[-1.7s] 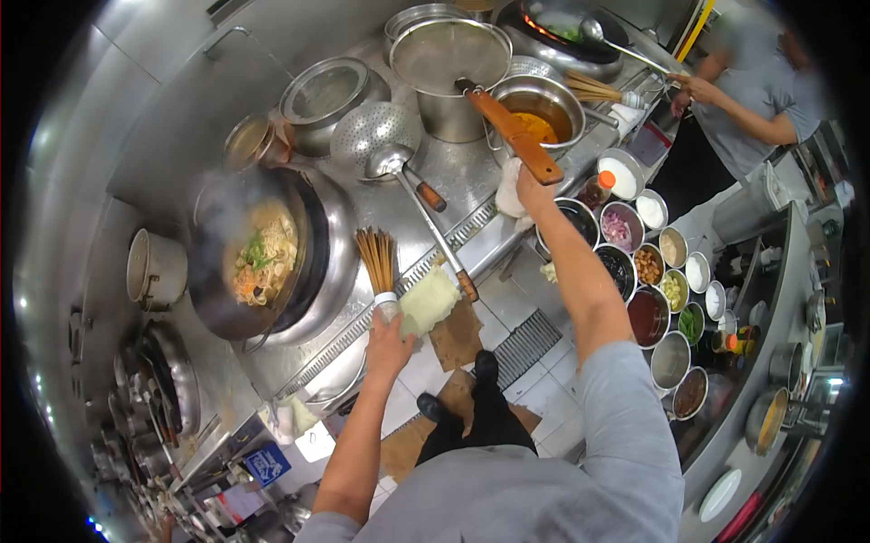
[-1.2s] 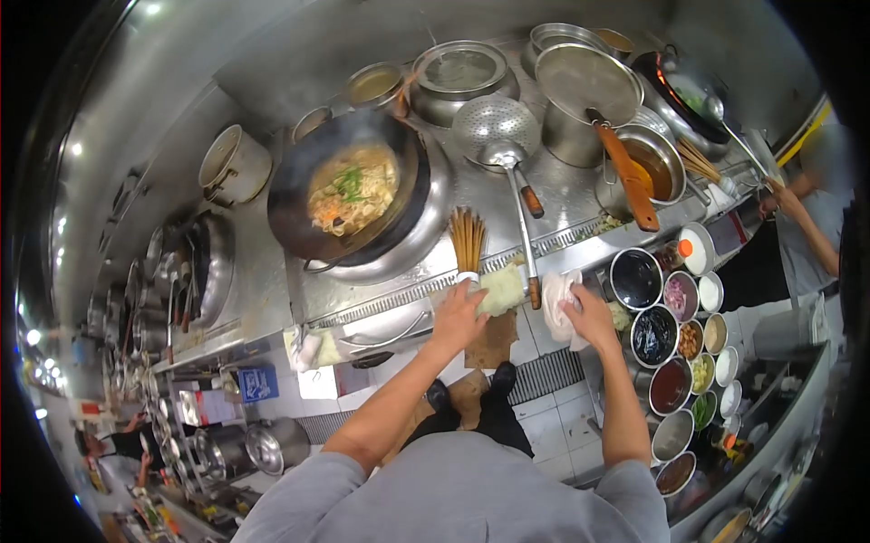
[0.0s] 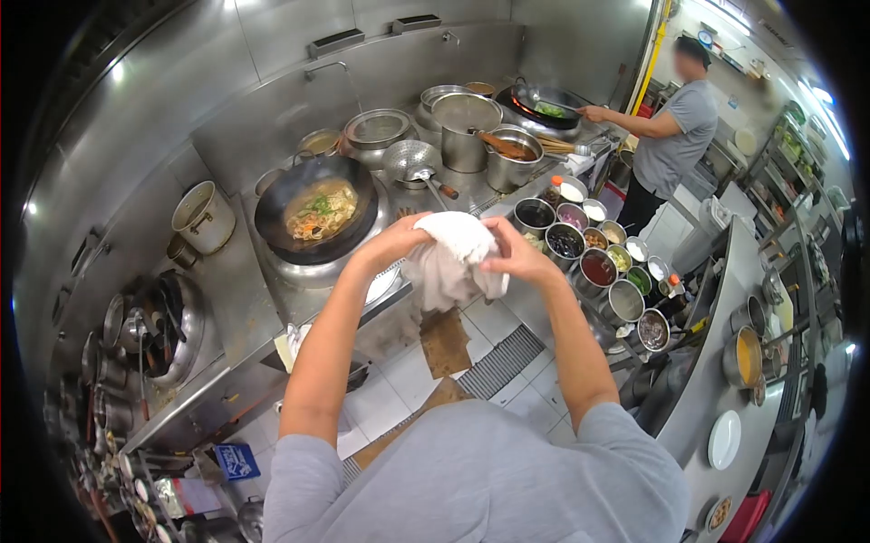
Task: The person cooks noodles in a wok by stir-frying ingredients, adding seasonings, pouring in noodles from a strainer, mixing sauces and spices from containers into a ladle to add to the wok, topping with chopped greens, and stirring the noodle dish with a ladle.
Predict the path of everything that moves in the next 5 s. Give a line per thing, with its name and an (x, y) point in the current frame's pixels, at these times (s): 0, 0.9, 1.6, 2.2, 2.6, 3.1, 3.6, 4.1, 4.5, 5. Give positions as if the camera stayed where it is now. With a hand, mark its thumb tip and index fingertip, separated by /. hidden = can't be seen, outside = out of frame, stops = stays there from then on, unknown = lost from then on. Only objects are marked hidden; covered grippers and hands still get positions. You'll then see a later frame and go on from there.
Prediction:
white wiping cloth: (453, 258) (591, 243) (589, 267) (513, 288) (521, 273) (526, 277) (521, 298) (513, 329) (513, 334) (532, 306)
left hand: (439, 231)/(449, 222) (593, 290)/(575, 253) (601, 253)/(584, 214) (534, 289)/(534, 275) (548, 281)/(539, 275) (565, 279)/(559, 277) (534, 303)/(536, 301) (528, 321)/(521, 315) (532, 323)/(531, 320) (535, 310)/(542, 306)
right hand: (480, 259)/(477, 222) (618, 206)/(614, 178) (592, 251)/(589, 217) (547, 304)/(538, 291) (547, 263)/(541, 243) (562, 259)/(552, 244) (538, 318)/(534, 313) (541, 324)/(546, 304) (536, 317)/(535, 308) (532, 322)/(535, 319)

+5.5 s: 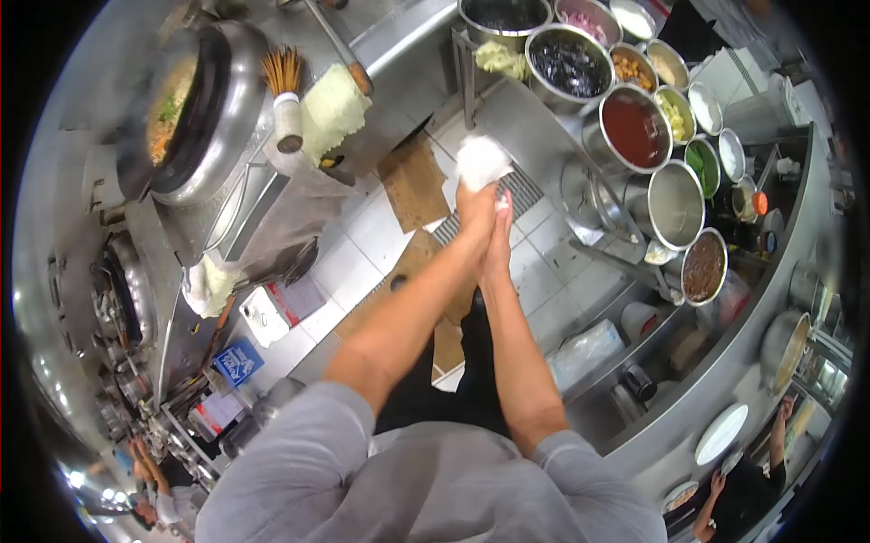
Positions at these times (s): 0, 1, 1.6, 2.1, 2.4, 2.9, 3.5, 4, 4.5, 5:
white wiping cloth: (483, 166) (499, 264) (506, 255) (480, 237) (471, 218) (456, 187) (427, 312) (227, 347) (213, 308) (258, 235)
left hand: (497, 178)/(493, 165) (485, 214)/(500, 220) (491, 197)/(492, 221) (526, 296)/(529, 291) (509, 275)/(521, 257) (452, 148)/(446, 156) (366, 335)/(352, 311) (209, 331)/(234, 318) (202, 325)/(217, 297) (225, 347)/(217, 329)
right hand: (508, 204)/(500, 189) (513, 251)/(511, 239) (519, 238)/(523, 226) (445, 223)/(437, 229) (455, 192)/(452, 190) (458, 212)/(455, 183) (444, 317)/(434, 296) (216, 346)/(201, 317) (206, 306)/(223, 299) (244, 242)/(256, 218)

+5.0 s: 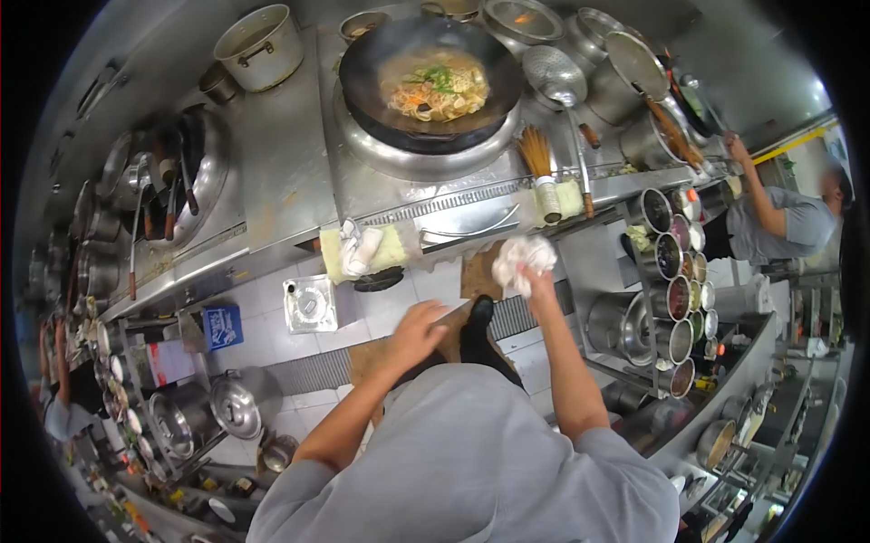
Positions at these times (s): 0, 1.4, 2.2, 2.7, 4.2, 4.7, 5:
white wiping cloth: (522, 262) (638, 174) (576, 398) (574, 477) hidden hidden hidden
white paper tissue: hidden hidden hidden hidden (488, 375) (451, 315) (456, 270)
left hand: (442, 329)/(444, 309) (589, 215)/(580, 222) (470, 321)/(469, 316) (480, 320)/(476, 312) (477, 373)/(475, 375) (450, 325)/(445, 319) (440, 265)/(446, 270)
right hand: (517, 261)/(519, 248) (625, 181)/(632, 170) (587, 399)/(589, 400) (576, 434)/(575, 441) (496, 378)/(491, 359) (469, 316)/(452, 293) (469, 261)/(452, 239)

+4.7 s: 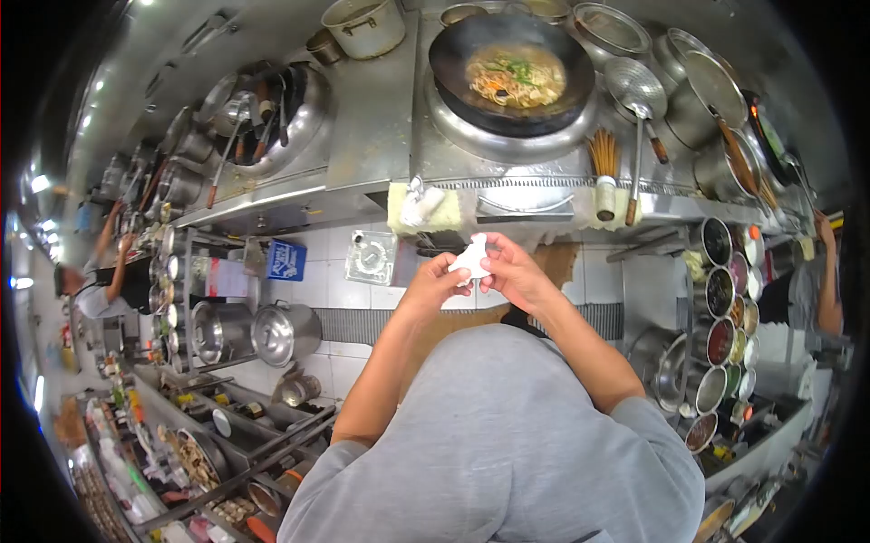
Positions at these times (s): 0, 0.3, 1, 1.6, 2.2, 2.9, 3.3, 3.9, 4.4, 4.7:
white paper tissue: (470, 258) (485, 219) (495, 198) (458, 205) (453, 203) (547, 174) (562, 176) (520, 204) (512, 206) (514, 207)
left hand: (467, 268)/(466, 263) (471, 211)/(476, 218) (469, 219)/(469, 215) (441, 207)/(442, 205) (450, 206)/(439, 197) (388, 315)/(385, 314) (390, 367)/(389, 369) (389, 319)/(390, 315) (387, 343)/(386, 339) (393, 323)/(392, 325)
right hand: (484, 259)/(476, 238) (497, 213)/(488, 194) (487, 200)/(491, 193) (480, 183)/(483, 187) (455, 210)/(462, 188) (555, 165)/(555, 161) (573, 173)/(567, 165) (524, 215)/(519, 197) (521, 217)/(515, 198) (520, 216)/(515, 206)

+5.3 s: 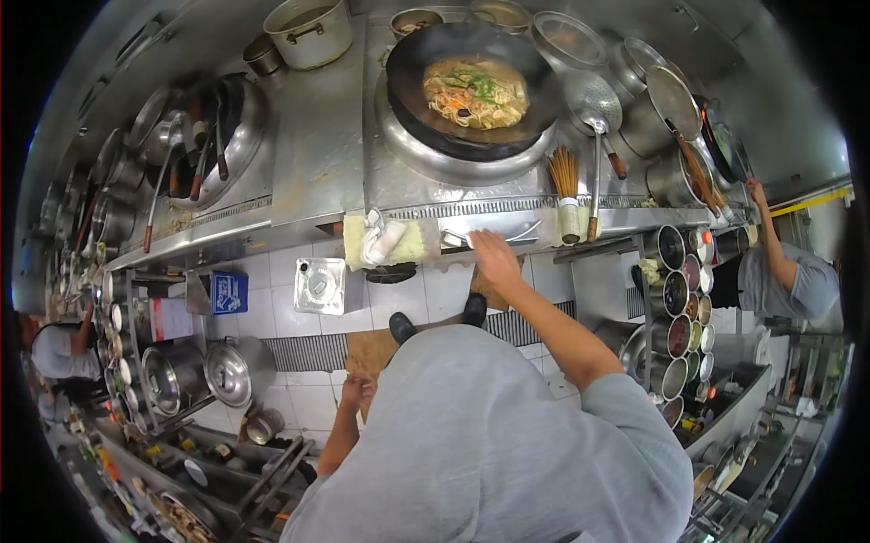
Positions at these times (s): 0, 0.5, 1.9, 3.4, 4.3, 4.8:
white paper tissue: (474, 239) (459, 239) (456, 237) (526, 225) (439, 232) (605, 148)
left hand: (364, 376)/(364, 373) (357, 367)/(355, 364) (356, 373)/(353, 368) (358, 340)/(356, 336) (354, 382)/(354, 376) (341, 367)/(339, 366)
right hand: (481, 251)/(473, 232) (467, 248)/(462, 230) (468, 244)/(461, 233) (533, 220)/(524, 213) (451, 240)/(445, 227) (611, 156)/(608, 143)

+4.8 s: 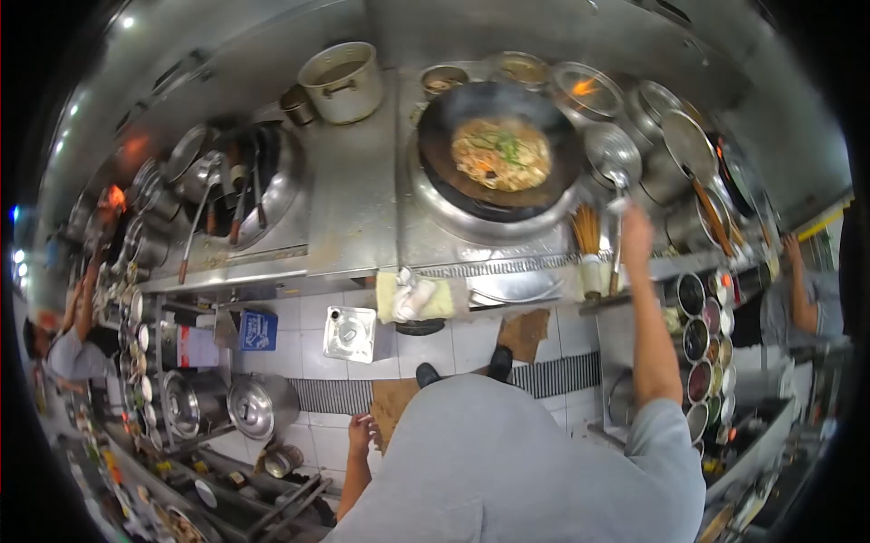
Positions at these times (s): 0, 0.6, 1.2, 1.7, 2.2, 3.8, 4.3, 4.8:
folded white towel: (412, 295) (412, 295) (412, 295) (412, 295) (411, 288) hidden (531, 269) (494, 225)
left hand: (368, 413)/(366, 411) (367, 442)/(364, 438) (368, 343)/(375, 353) (443, 372)/(440, 362) (435, 303)/(410, 268) unknown
right hand: (628, 214)/(626, 201) (370, 158)/(372, 126) (529, 366)/(521, 341) (555, 303)/(554, 300) (541, 349)/(532, 337) unknown

